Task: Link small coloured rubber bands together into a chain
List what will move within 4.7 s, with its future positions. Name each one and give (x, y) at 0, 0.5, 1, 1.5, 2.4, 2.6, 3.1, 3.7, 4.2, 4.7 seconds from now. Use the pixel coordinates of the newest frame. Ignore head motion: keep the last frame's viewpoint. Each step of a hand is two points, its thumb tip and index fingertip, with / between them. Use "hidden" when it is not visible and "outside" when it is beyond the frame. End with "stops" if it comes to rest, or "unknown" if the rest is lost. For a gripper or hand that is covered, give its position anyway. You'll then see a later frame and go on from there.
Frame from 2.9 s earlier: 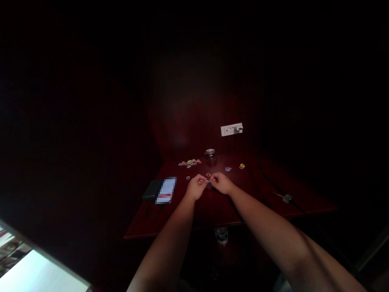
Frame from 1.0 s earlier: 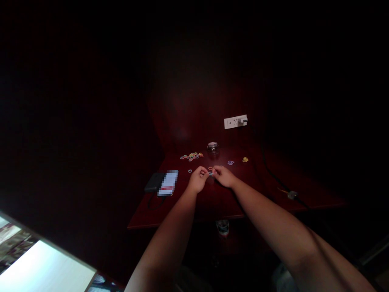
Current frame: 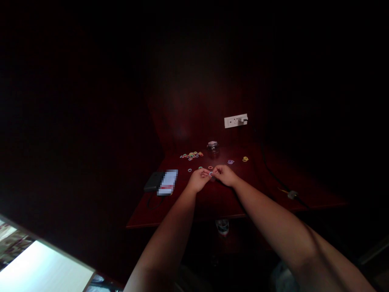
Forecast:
left hand: (213, 177)/(211, 175) (212, 175)/(210, 174) (213, 177)/(211, 175) (213, 175)/(211, 176) (212, 176)/(210, 175) (213, 177)/(210, 176) (212, 174)/(210, 175) (211, 175)/(210, 175) (208, 170)/(211, 173) (212, 174)/(212, 175)

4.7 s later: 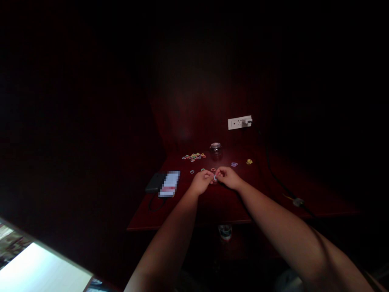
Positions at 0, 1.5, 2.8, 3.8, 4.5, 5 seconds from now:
blue and pink rubber bands: (215, 177) (215, 177) (215, 176) (210, 173) (210, 169) (210, 169)
left hand: (215, 176)/(215, 177) (216, 178)/(213, 177) (218, 180)/(214, 178) (212, 174)/(212, 173) (211, 172)/(211, 171) (210, 170)/(209, 169)
right hand: (214, 178)/(216, 177) (216, 178)/(216, 177) (215, 178)/(215, 177) (211, 172)/(213, 173) (211, 167)/(213, 169) (210, 172)/(212, 173)

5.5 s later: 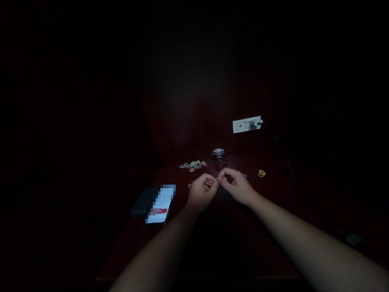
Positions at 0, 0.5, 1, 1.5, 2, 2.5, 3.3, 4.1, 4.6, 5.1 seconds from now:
right hand: (218, 179)/(221, 181) (217, 181)/(221, 182) (219, 185)/(220, 183) (221, 182)/(221, 184) (220, 183)/(220, 184) (221, 185)/(220, 185) (220, 186)/(223, 188) (222, 182)/(225, 185) (222, 183)/(225, 185) (221, 186)/(223, 187)

